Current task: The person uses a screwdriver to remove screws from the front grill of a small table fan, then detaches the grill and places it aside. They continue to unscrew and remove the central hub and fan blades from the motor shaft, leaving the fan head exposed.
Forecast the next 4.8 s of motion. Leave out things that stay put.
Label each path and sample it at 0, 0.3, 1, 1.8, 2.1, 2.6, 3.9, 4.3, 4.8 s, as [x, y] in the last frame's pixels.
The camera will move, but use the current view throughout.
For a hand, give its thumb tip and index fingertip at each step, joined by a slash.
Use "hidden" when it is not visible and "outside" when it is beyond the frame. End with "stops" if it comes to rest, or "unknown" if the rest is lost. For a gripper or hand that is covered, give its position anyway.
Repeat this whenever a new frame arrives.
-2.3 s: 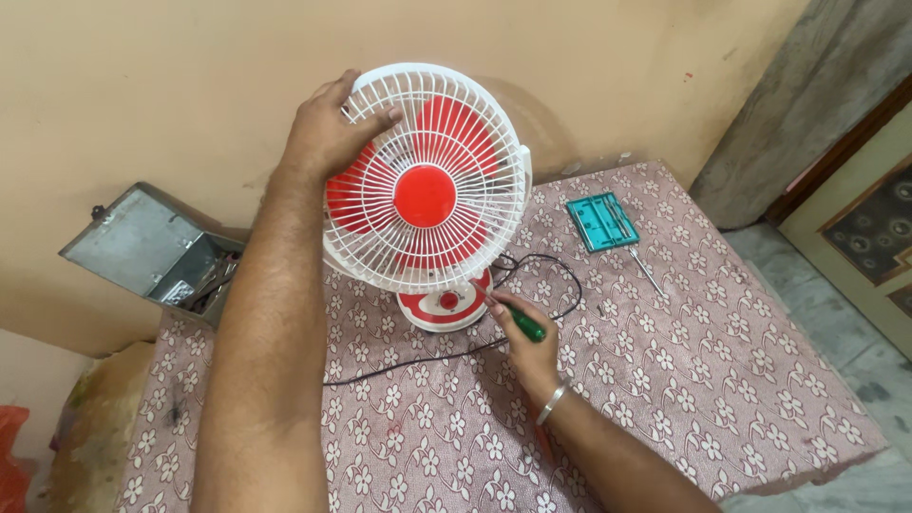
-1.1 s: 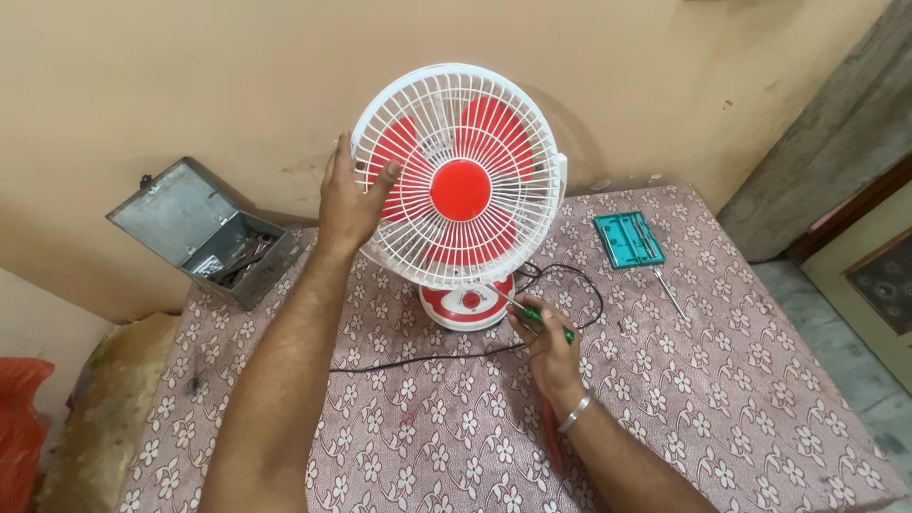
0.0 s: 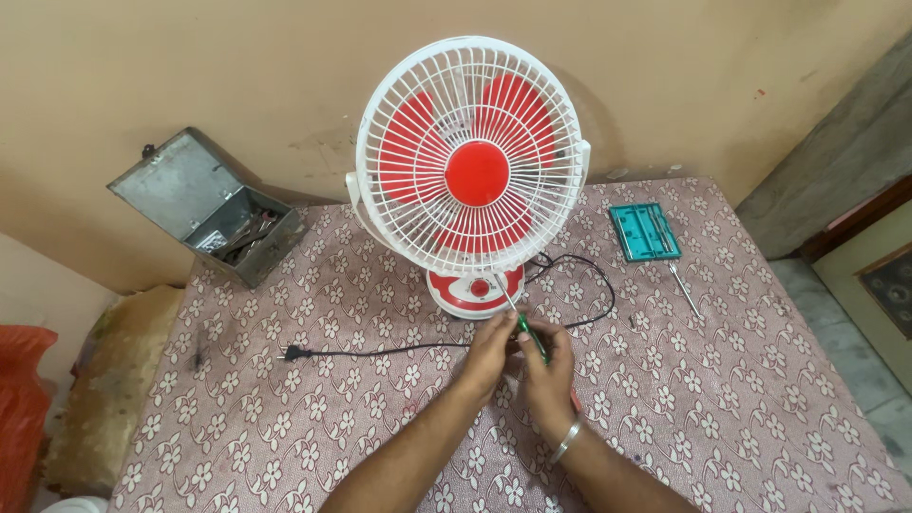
green-handled screwdriver: [522, 323] [497, 332] [474, 322] [361, 281] [379, 281] [397, 327] [669, 267] [648, 35] outside
left hand: [510, 314]/[529, 317] [494, 309]/[509, 315] [470, 314]/[482, 321] [358, 273]/[374, 276] [377, 277]/[390, 277] [394, 319]/[410, 311] [399, 300]/[370, 273] [456, 194]/[357, 103] [452, 199]/[385, 119]
right hand: [523, 336]/[530, 325] [535, 306]/[541, 298] [591, 122]/[583, 123] [590, 127]/[569, 142] [589, 132]/[573, 130] [597, 181]/[600, 165] [647, 262]/[650, 248] [653, 39]/[665, 18] outside

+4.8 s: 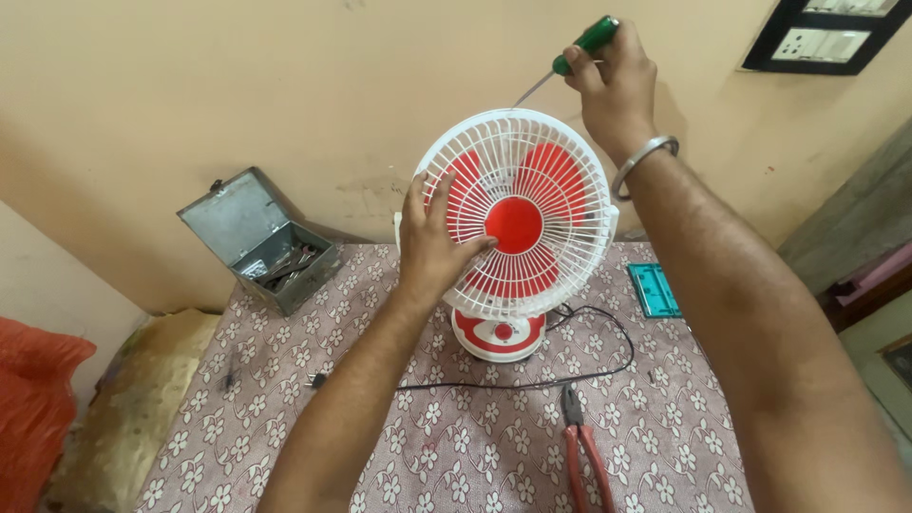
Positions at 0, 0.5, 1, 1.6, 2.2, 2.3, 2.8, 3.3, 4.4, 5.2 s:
green-handled screwdriver: [566, 63] [544, 53] [567, 72] [518, 47] [492, 67] [498, 67] [488, 98] [612, 184] [650, 344] [637, 372]
white front fan grill with red centre: [513, 225] [516, 230] [515, 231] [516, 232] [517, 231] [517, 231] [526, 296] [518, 297] [535, 343] [508, 367]
red and white table fan: [510, 239] [511, 242] [511, 242] [511, 242] [511, 243] [512, 243] [506, 211] stops
left hand: [495, 245]/[444, 172] [489, 257]/[458, 180] [487, 258]/[461, 184] [487, 260]/[466, 185] [489, 260]/[468, 183] [489, 262]/[470, 186] [487, 303]/[487, 247] [476, 304]/[404, 268] [386, 334]/[426, 312] [387, 379]/[393, 351]
right hand: [575, 50]/[590, 41] [543, 27]/[562, 29] [576, 44]/[574, 57] [520, 17]/[536, 14] [489, 61]/[508, 49] [492, 55]/[508, 48] [489, 80]/[504, 77] [634, 173]/[634, 176] [672, 320]/[627, 316] [613, 357]/[609, 340]

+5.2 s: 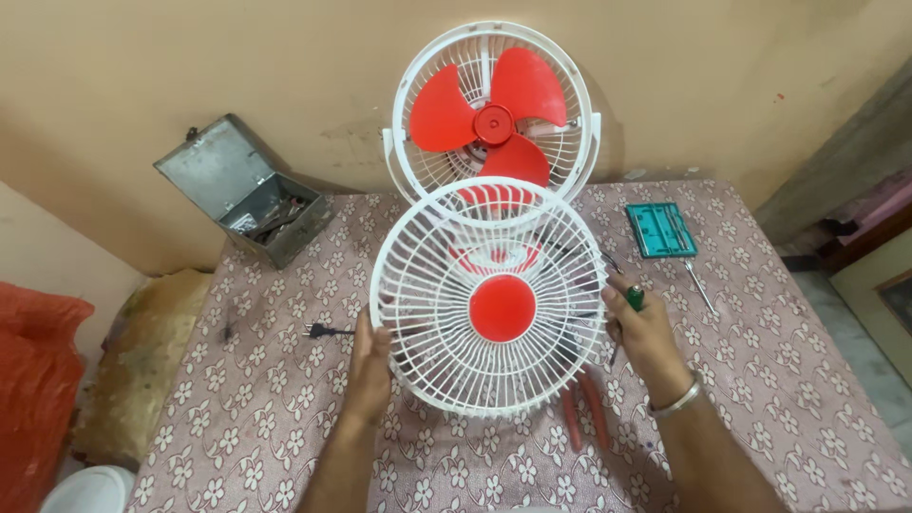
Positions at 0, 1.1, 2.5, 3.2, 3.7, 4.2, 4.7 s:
green-handled screwdriver: [630, 305] [592, 324] [618, 314] [588, 184] [587, 204] [580, 220] [578, 211]
white front fan grill with red centre: [500, 306] [456, 305] [238, 228] stops
red and white table fan: [493, 151] [493, 151] [493, 151] [491, 144] [495, 160] [492, 171] [493, 174]
left hand: [377, 324]/[383, 297] [369, 319]/[321, 276] [218, 289]/[173, 333] [425, 171]/[361, 156] [430, 200]/[392, 163] [429, 213]/[382, 175] [432, 207]/[386, 185]
right hand: [606, 292]/[602, 275] [564, 323]/[562, 291] [596, 291]/[582, 285] [557, 180]/[569, 182] [556, 205]/[575, 189] [552, 217]/[576, 195] [546, 208]/[576, 196]

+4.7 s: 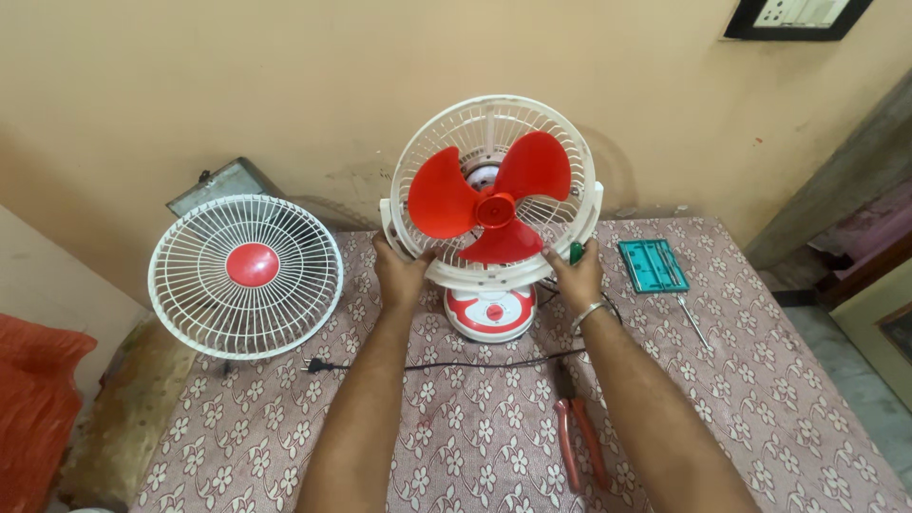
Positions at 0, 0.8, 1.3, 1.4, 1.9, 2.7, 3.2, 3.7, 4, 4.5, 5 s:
green-handled screwdriver: [576, 254] [575, 259] [574, 257] [576, 257] [600, 236] [608, 246] [591, 313] [604, 330] [608, 339] [624, 342] [625, 361]
red and white table fan: [493, 219] [498, 223] [497, 221] [499, 222] [496, 216] [494, 227] [480, 306] [487, 314] [487, 317] stops
left hand: [436, 251]/[392, 230] [434, 157]/[390, 122] [445, 117]/[443, 123] [445, 119]/[444, 123] [426, 133]/[422, 130] [393, 158]/[399, 187] [399, 242]/[398, 263] [410, 252]/[408, 272] [384, 266]/[388, 269] [362, 310]/[394, 302] [378, 333]/[409, 315]
right hand: [545, 251]/[574, 240] [547, 253]/[576, 239] [547, 252]/[571, 242] [547, 252]/[571, 242] [575, 228]/[587, 214] [584, 239]/[592, 241] [567, 313]/[569, 324] [572, 325]/[580, 337] [579, 326]/[588, 340] [627, 316]/[612, 315] [623, 344]/[616, 334]

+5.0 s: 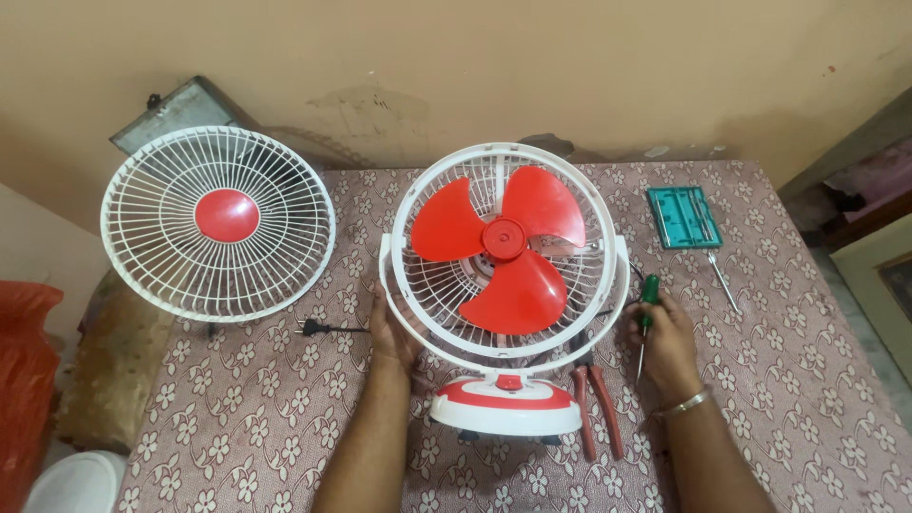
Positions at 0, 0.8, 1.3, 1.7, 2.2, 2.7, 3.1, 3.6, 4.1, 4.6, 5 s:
green-handled screwdriver: [646, 321] [655, 318] [659, 295] [625, 296] [608, 320] [608, 346] [618, 349] [604, 349] [604, 353] [606, 353] [628, 345]
left hand: [377, 286]/[410, 264] [504, 351]/[495, 311] [500, 351]/[490, 310] [498, 349]/[488, 312] [500, 342]/[483, 288] [524, 367]/[528, 304] [513, 285]/[493, 232] [514, 273]/[489, 198] [531, 264]/[491, 215] [537, 308]/[493, 238] [555, 359]/[540, 285]
right hand: [646, 303]/[638, 291] [670, 307]/[665, 299] [656, 301]/[687, 297] [615, 303]/[639, 295] [599, 322]/[624, 312] [603, 354]/[627, 348] [612, 356]/[642, 352] [594, 355]/[618, 352] [598, 359]/[619, 352] [597, 361]/[622, 355] [618, 354]/[642, 351]

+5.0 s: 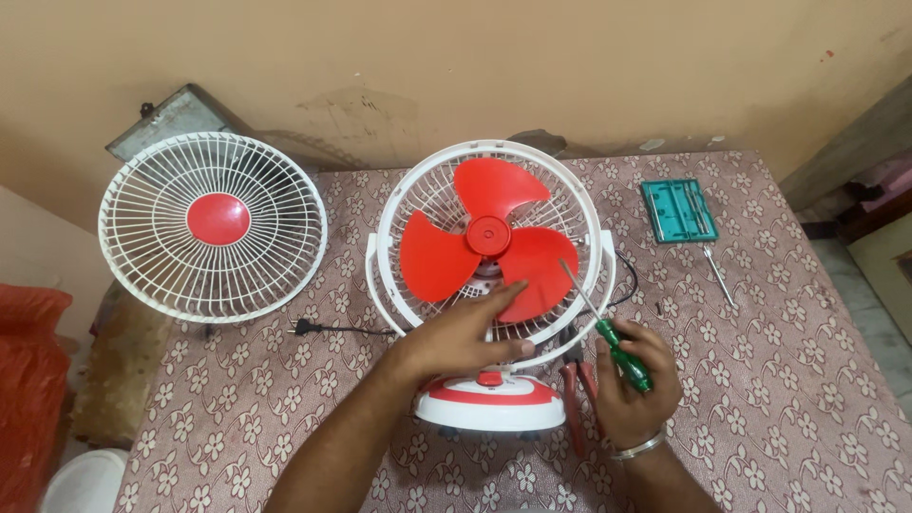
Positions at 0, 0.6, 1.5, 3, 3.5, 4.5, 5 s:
green-handled screwdriver: [608, 333] [566, 355] [538, 315] [511, 272] [508, 269] [513, 251] [516, 253]
left hand: [533, 349]/[521, 278] [490, 276]/[490, 195] [507, 259]/[482, 196] [507, 224]/[479, 191] [509, 227]/[479, 189] [510, 228]/[482, 189] [513, 230]/[488, 197]
right hand: [600, 343]/[622, 339] [555, 366]/[579, 352] [533, 326]/[546, 314] [518, 298]/[515, 283] [514, 290]/[515, 276] [531, 270]/[519, 257] [535, 270]/[520, 252]

